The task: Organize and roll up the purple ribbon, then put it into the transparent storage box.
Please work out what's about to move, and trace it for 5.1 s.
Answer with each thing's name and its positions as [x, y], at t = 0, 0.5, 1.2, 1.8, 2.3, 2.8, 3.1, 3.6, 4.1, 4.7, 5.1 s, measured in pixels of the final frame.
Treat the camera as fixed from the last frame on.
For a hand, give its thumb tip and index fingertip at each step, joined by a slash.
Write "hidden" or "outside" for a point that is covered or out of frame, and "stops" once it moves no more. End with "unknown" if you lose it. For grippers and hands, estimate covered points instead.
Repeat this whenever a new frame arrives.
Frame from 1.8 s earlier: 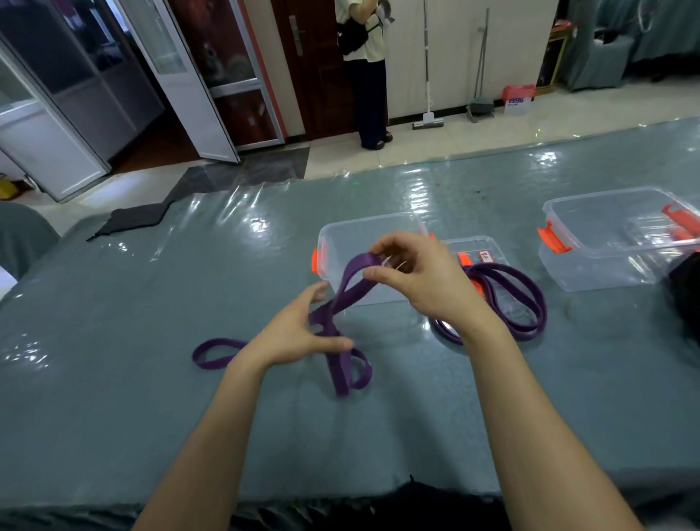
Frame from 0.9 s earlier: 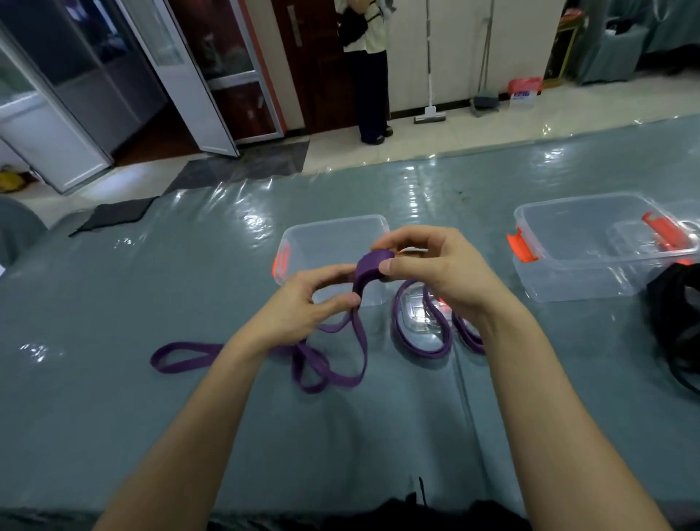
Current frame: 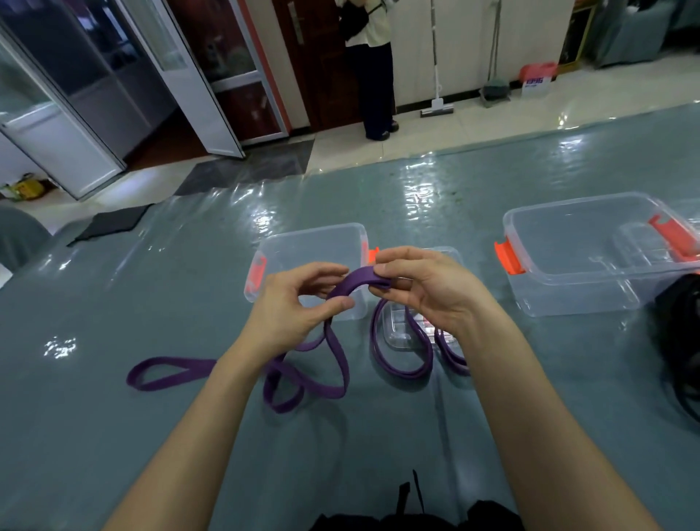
purple ribbon band: [326, 334] [323, 340] [241, 252] [226, 344] [292, 382] [307, 360] [311, 355] [317, 355] [321, 368] [319, 355] [311, 362]
left hand: [350, 304]/[350, 276] [349, 316]/[359, 293] [192, 130]/[190, 93] [223, 271]/[227, 239] [323, 338]/[326, 329] [328, 304]/[340, 293] [329, 301]/[340, 288] [329, 314]/[332, 289] [341, 334]/[349, 323] [331, 308]/[337, 282] [332, 327]/[336, 313]
right hand: [376, 275]/[375, 264] [386, 292]/[373, 277] outside [233, 228]/[234, 221] [347, 354]/[351, 313] [337, 314]/[351, 300] [340, 310]/[354, 295] [340, 311]/[348, 295] [349, 345]/[358, 328] [335, 311]/[340, 299] [325, 334]/[332, 303]

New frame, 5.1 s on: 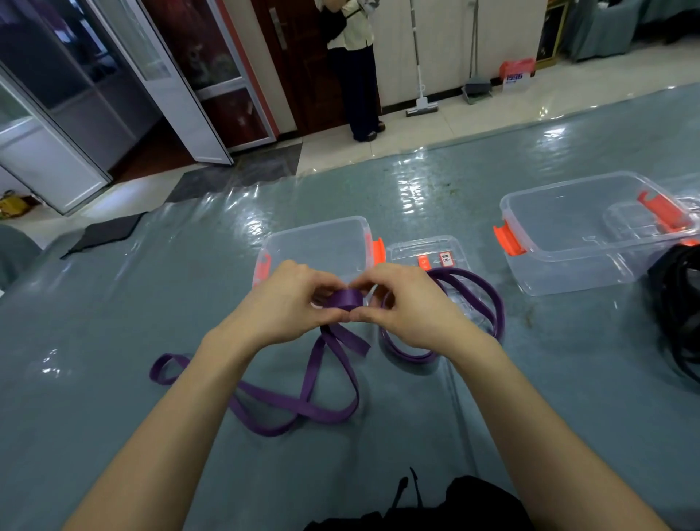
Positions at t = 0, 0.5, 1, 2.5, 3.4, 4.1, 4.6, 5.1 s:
purple ribbon band: [330, 345] [337, 337] [332, 341] [320, 352] [259, 360] [204, 362] [220, 379] [214, 372]
left hand: [349, 310]/[351, 297] [355, 313]/[350, 287] [346, 321]/[345, 294] [336, 337]/[341, 318] [253, 359]/[251, 330] [201, 376]/[198, 334] [226, 377]/[231, 354] [208, 370]/[208, 341]
right hand: [343, 317]/[347, 287] [362, 298]/[363, 284] [355, 311]/[357, 294] [344, 345]/[350, 326] [272, 358]/[277, 339] [211, 371]/[227, 347] [228, 385]/[239, 363] [220, 377]/[240, 356]

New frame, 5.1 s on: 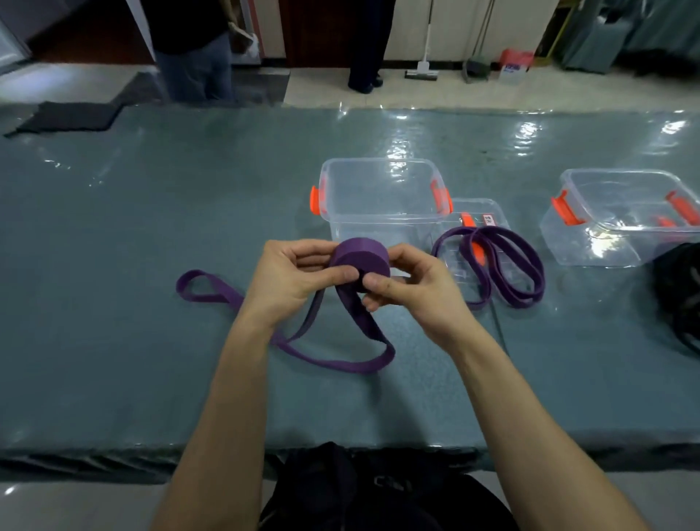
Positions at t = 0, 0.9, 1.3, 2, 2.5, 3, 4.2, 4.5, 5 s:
purple ribbon band: [355, 279] [364, 244] [352, 212] [332, 203] [342, 218] [340, 232] [318, 235] [341, 200] [332, 204]
left hand: [362, 274]/[352, 247] [365, 245]/[359, 214] [354, 218]/[351, 180] [317, 205]/[313, 173] [339, 216]/[341, 184] [349, 230]/[353, 208] [324, 242]/[335, 217] [295, 234]/[303, 200] [301, 213]/[306, 197]
right hand: [366, 284]/[370, 269] [374, 256]/[383, 236] [367, 216]/[372, 197] [343, 210]/[350, 170] [358, 226]/[362, 206] [350, 242]/[357, 226] [331, 252]/[338, 239] [357, 214]/[355, 194] [333, 229]/[336, 205]

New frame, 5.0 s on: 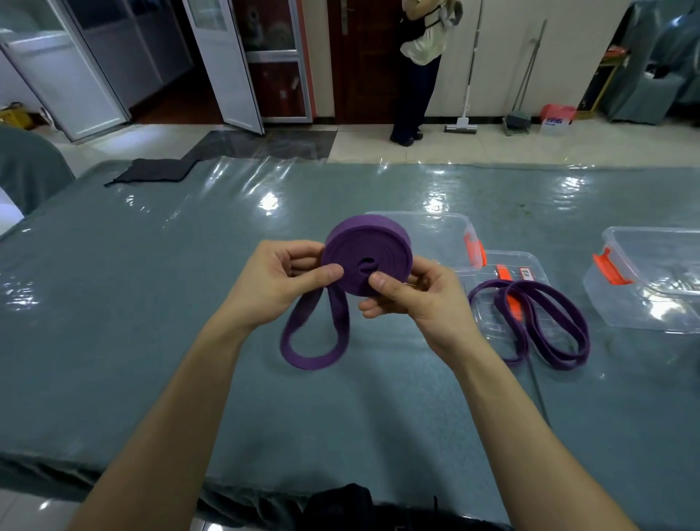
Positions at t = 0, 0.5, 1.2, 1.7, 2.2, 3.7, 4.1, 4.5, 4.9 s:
purple ribbon band: [365, 261] [362, 299] [435, 310] [430, 301] [452, 308] [451, 335] [464, 309] [462, 309] [436, 328]
left hand: [338, 268]/[343, 254] [343, 304]/[350, 280] [314, 354]/[333, 359] [337, 341]/[345, 349] [438, 327]/[438, 310] [441, 329]/[449, 316] [440, 326]/[445, 302] [450, 321]/[449, 302] [426, 331]/[423, 319]
right hand: [365, 284]/[369, 261] [358, 318]/[381, 258] [423, 323]/[463, 281] [419, 318]/[456, 275] [445, 334]/[470, 279] [455, 343]/[455, 325] [480, 318]/[481, 303] [476, 321]/[471, 296] [450, 337]/[449, 317]

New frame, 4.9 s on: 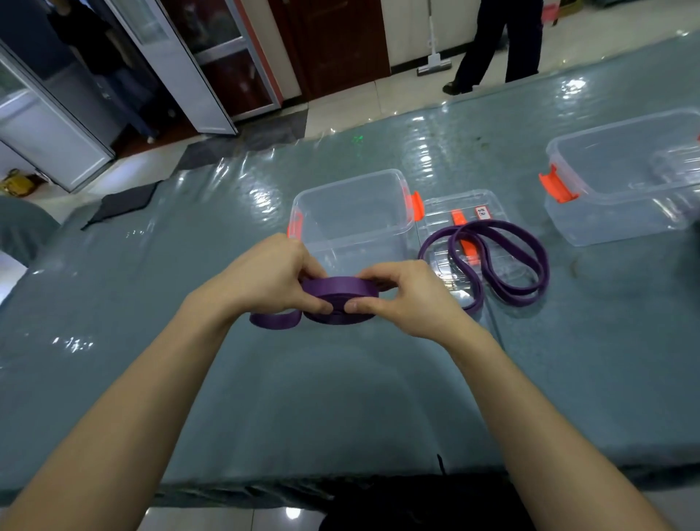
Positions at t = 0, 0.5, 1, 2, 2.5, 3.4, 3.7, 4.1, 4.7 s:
purple ribbon band: [337, 300] [347, 265] [352, 237] [351, 287] [340, 270] [354, 225] [359, 240] stops
left hand: [327, 305]/[325, 293] [311, 247]/[304, 242] [312, 244]/[310, 227] [325, 271]/[337, 249] [314, 252]/[322, 234] [328, 216]/[341, 212] [347, 235]/[349, 236] [343, 242]/[349, 247] [335, 229]/[340, 229]
right hand: [347, 307]/[351, 285] [363, 280]/[362, 259] [364, 253]/[365, 241] [351, 266]/[358, 263] [335, 303]/[357, 228] [345, 235]/[366, 207] [359, 253]/[371, 221] [368, 262]/[374, 235] [363, 263]/[373, 239]

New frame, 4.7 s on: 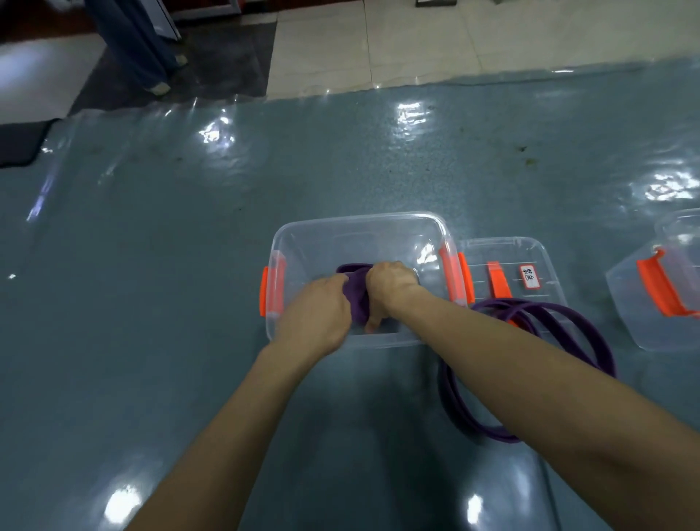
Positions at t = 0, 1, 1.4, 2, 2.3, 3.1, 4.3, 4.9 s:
purple ribbon band: [527, 361] [535, 358] [544, 470] [367, 497] [363, 494] [354, 491] outside hidden
left hand: [338, 294]/[342, 285] [398, 331]/[380, 305] outside/[509, 467] [231, 492]/[180, 468] [242, 521]/[208, 503] outside [363, 500]/[372, 477] unknown
right hand: [368, 333]/[381, 289] [559, 390]/[564, 384] [533, 476]/[557, 466] [481, 471]/[475, 424] [491, 459]/[484, 420] [468, 450]/[473, 431] [417, 476]/[416, 432] unknown

